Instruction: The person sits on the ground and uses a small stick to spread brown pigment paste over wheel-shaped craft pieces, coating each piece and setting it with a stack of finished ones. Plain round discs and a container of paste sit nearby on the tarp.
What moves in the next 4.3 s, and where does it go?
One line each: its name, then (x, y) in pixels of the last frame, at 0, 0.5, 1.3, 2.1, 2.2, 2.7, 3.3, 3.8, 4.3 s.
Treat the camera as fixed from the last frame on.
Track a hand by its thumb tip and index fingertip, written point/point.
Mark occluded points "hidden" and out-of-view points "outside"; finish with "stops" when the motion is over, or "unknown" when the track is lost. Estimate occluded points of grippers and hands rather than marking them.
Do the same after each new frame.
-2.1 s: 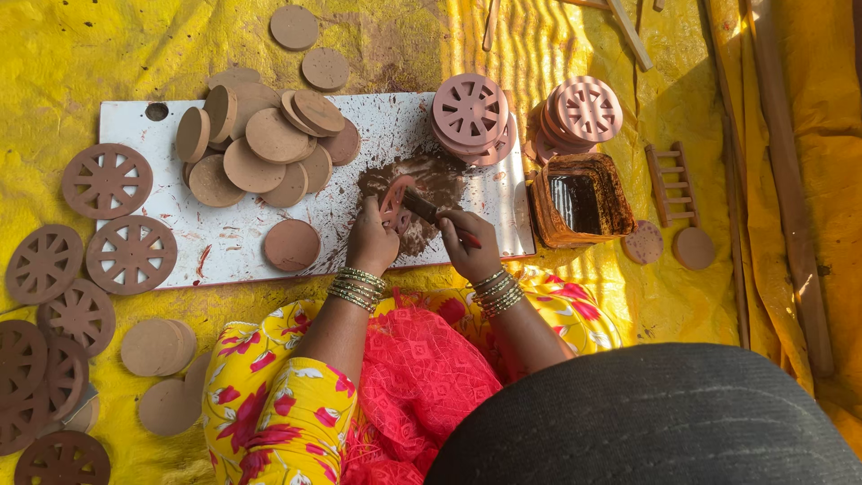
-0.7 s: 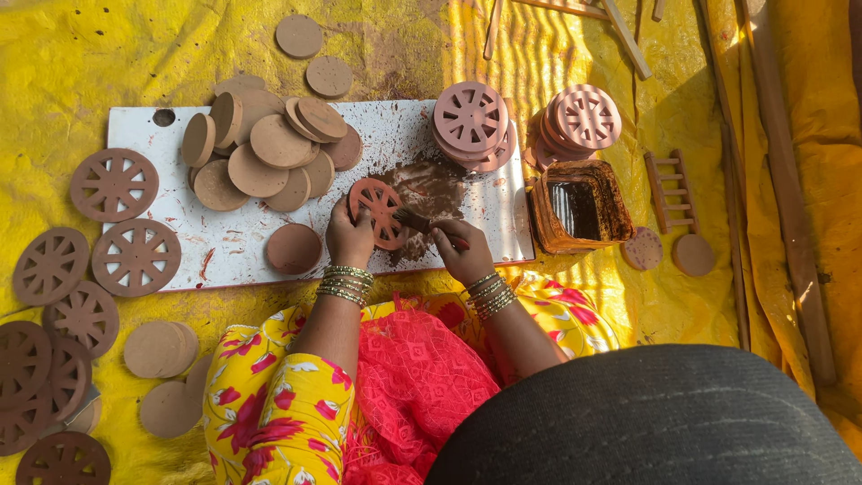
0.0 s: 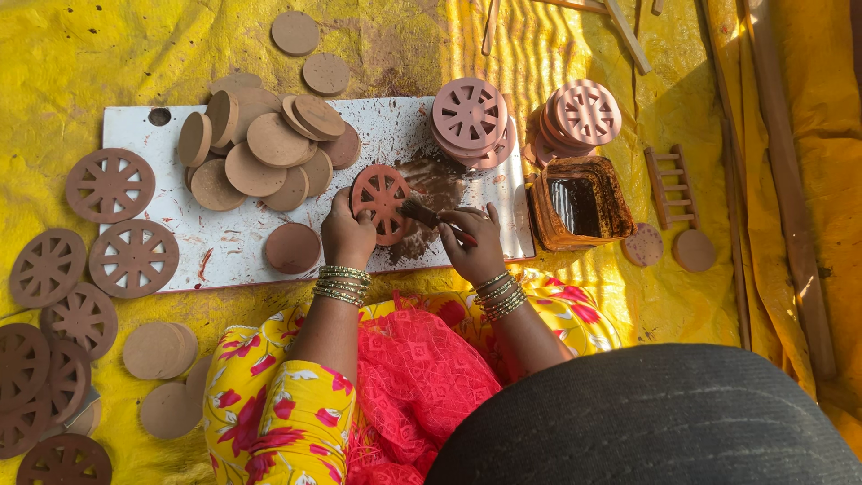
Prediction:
reddish-brown spoked wheel: (381, 205) (366, 199) (380, 209) (386, 221) (382, 225) (381, 217) (378, 215) (377, 216) (386, 210)
red-handled paintbrush: (436, 222) (415, 228) (417, 235) (432, 225) (422, 238) (404, 238) (398, 247) (436, 213) (422, 209)
left hand: (366, 211)/(354, 191) (357, 205)/(344, 190) (367, 219)/(347, 205) (351, 201)/(349, 194) (362, 203)/(335, 189) (353, 197)/(359, 185) (352, 197)/(356, 184) (361, 202)/(363, 183) (371, 214)/(370, 188)
right hand: (442, 226)/(441, 217) (417, 257)/(413, 249) (420, 252)/(415, 242) (430, 249)/(424, 243) (426, 261)/(420, 257) (404, 257)/(402, 248) (398, 266)/(397, 257) (457, 209)/(450, 207) (419, 230)/(419, 216)

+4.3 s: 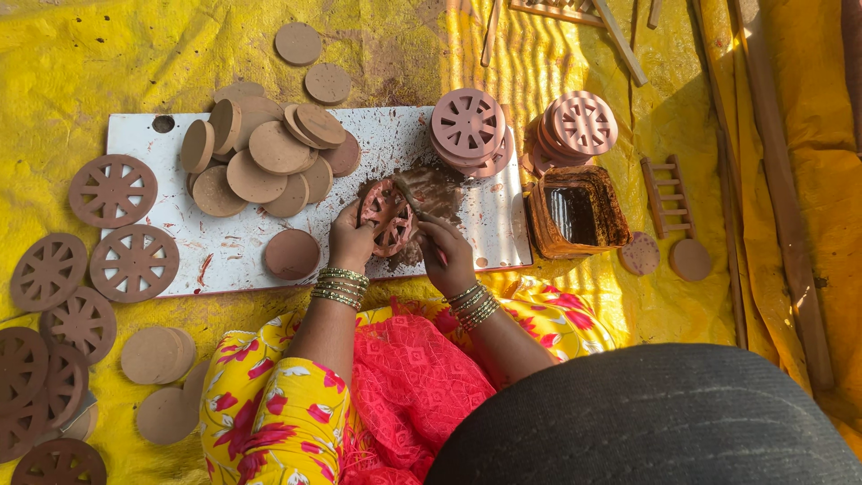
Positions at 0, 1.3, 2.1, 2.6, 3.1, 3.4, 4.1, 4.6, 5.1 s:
reddish-brown spoked wheel: (385, 217) (381, 227) (390, 241) (389, 245) (388, 241) (379, 241) (357, 204) (377, 222) (377, 229)
red-handled paintbrush: (420, 217) (437, 209) (433, 217) (430, 218) (429, 217) (436, 216) (416, 225) (440, 208) (427, 209)
left hand: (371, 221)/(370, 196) (366, 226)/(356, 211) (375, 214)/(374, 216) (377, 227)/(381, 220) (375, 223)/(377, 208) (370, 225)/(367, 217) (355, 203)/(352, 183) (373, 208)/(374, 191) (366, 210)/(366, 198)
right hand: (417, 237)/(417, 224) (462, 213)/(456, 208) (459, 215)/(454, 214) (459, 213)/(456, 212) (456, 214)/(453, 212) (460, 210)/(455, 208) (415, 252)/(408, 242) (455, 216)/(454, 208) (451, 211)/(450, 207)

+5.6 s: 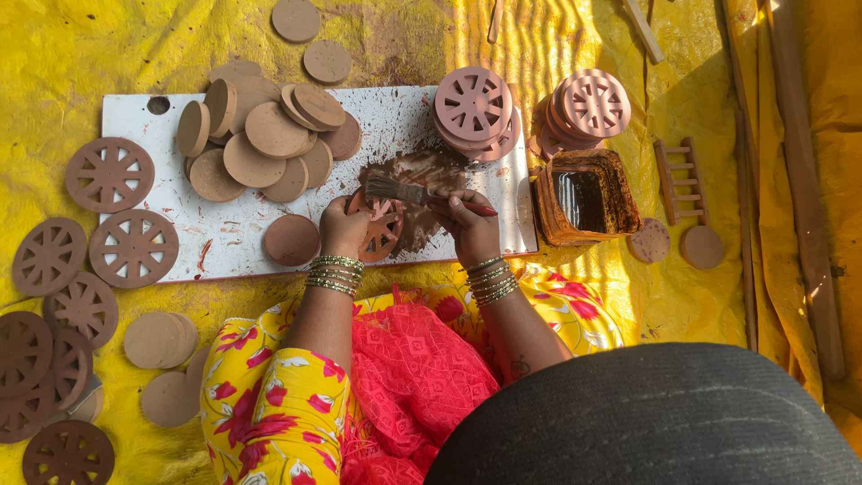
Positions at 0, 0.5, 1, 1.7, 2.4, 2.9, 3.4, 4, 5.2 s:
reddish-brown spoked wheel: (376, 224) (378, 222) (378, 211) (374, 207) stops
red-handled paintbrush: (428, 198) (428, 198) (428, 198) (397, 258) (436, 204) (434, 198) (437, 202) (407, 236) (429, 222)
left hand: (367, 212)/(366, 199) (367, 205)/(363, 199) (372, 202)/(372, 186) (350, 186)/(362, 186) (356, 181)/(364, 180) (358, 181)/(365, 180) (349, 180)/(357, 180) (362, 195)/(359, 185) (370, 194)/(369, 183)
right hand: (453, 199)/(449, 197) (456, 197)/(452, 196) (455, 196)/(454, 194) (396, 268)/(396, 259) (459, 202)/(456, 200) (458, 198)/(455, 194) (455, 195)/(454, 193) (412, 245)/(412, 236) (426, 223)/(428, 217)

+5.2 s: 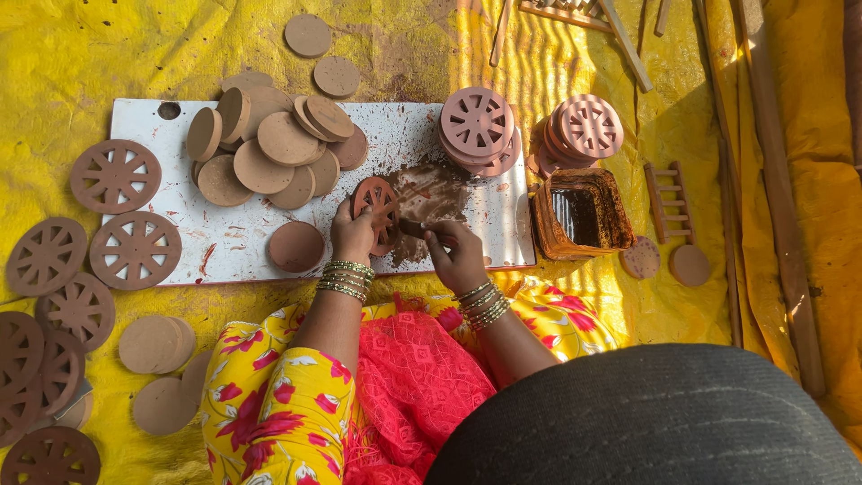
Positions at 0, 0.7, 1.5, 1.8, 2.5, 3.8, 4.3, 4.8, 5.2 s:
reddish-brown spoked wheel: (376, 216) (372, 214) (373, 215) (369, 215) (375, 209) (400, 210) (415, 211) (400, 208) (397, 210)
red-handled paintbrush: (428, 234) (407, 247) (423, 233) (420, 236) (451, 223) (585, 210) (591, 216) (604, 210) (587, 217)
left hand: (369, 206)/(369, 195) (363, 204)/(363, 193) (355, 192)/(365, 191) (351, 189)/(354, 193) (366, 198)/(364, 186) (380, 192)/(380, 191) (397, 193)/(396, 192) (383, 193)/(383, 194) (381, 199)/(374, 194)
right hand: (425, 235)/(427, 229) (411, 247)/(413, 243) (436, 232)/(433, 229) (430, 235)/(428, 234) (445, 212)/(445, 205) (586, 199)/(592, 201) (592, 206)/(594, 207) (607, 206)/(605, 207) (585, 209)/(584, 211)

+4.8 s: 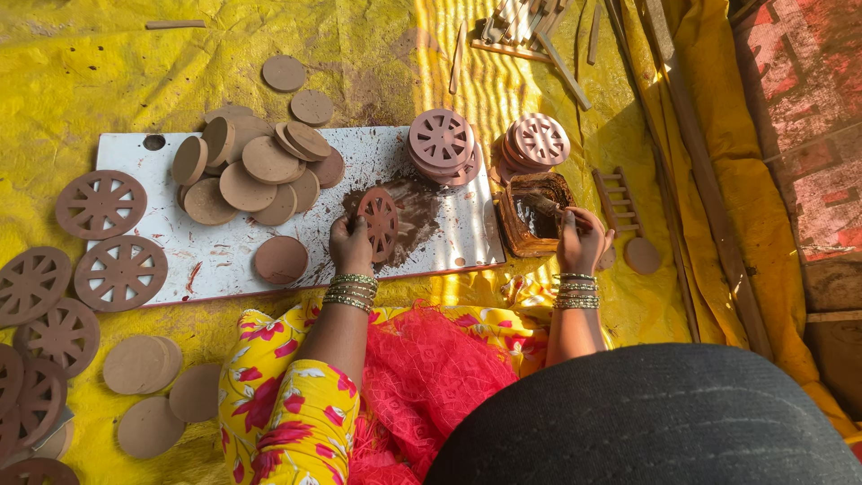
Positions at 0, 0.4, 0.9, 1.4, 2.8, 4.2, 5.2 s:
red-handled paintbrush: (563, 213) (549, 221) (552, 219) (543, 214) (546, 216) (558, 215) (546, 222)
left hand: (360, 212)/(360, 213) (358, 218)/(351, 215) (421, 259)/(408, 230) outside/(293, 462) (414, 294)/(412, 270) (363, 235)/(354, 231) (374, 234)/(363, 222)
right hand: (566, 209)/(564, 210) (546, 213)/(546, 215) (556, 210)/(555, 209) (549, 203)/(544, 202) (549, 209)/(548, 210) (565, 212)/(560, 212) (546, 216)/(546, 212)

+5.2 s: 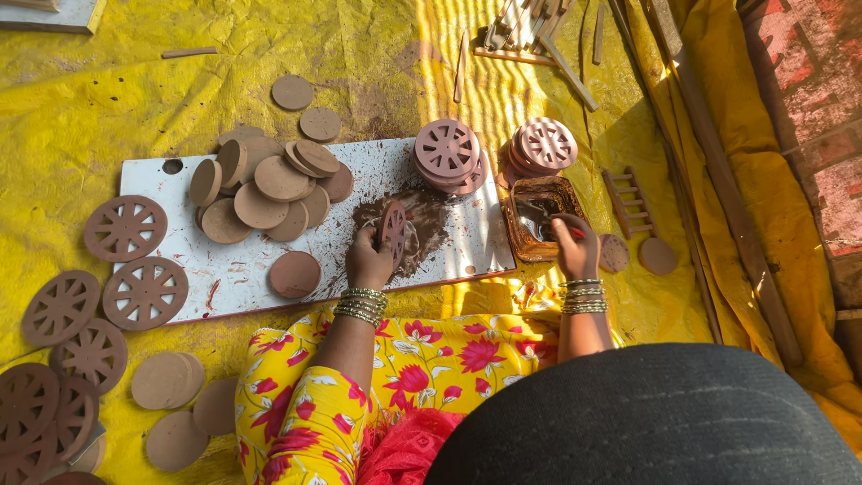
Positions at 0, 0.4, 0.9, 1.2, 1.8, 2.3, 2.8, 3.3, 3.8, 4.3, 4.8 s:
reddish-brown spoked wheel: (392, 236) (383, 237) (383, 237) (382, 237) (383, 239) (380, 243) (378, 236) (385, 245) (388, 249) (393, 255) (397, 256)
red-handled paintbrush: (558, 225) (593, 241) (629, 269) (639, 275) (581, 258) (447, 252) (429, 265) (434, 264) (427, 265) (431, 267) (426, 276)
left hand: (386, 244)/(375, 232) (377, 240)/(368, 224) (378, 240)/(372, 226) (377, 240)/(368, 226) (374, 240)/(370, 230) (373, 247)/(360, 236) (373, 254)/(349, 220) (373, 257)/(351, 230) (370, 256)/(359, 246) (369, 258)/(367, 255) (372, 263)/(376, 257)
right hand: (557, 219)/(557, 215) (616, 241)/(606, 239) (659, 272)/(647, 267) (667, 278)/(656, 274) (593, 264)/(592, 262) (468, 246)/(459, 249) (437, 271)/(436, 266) (443, 264)/(441, 263) (434, 267)/(431, 265) (436, 272)/(434, 270) (429, 279)/(429, 277)

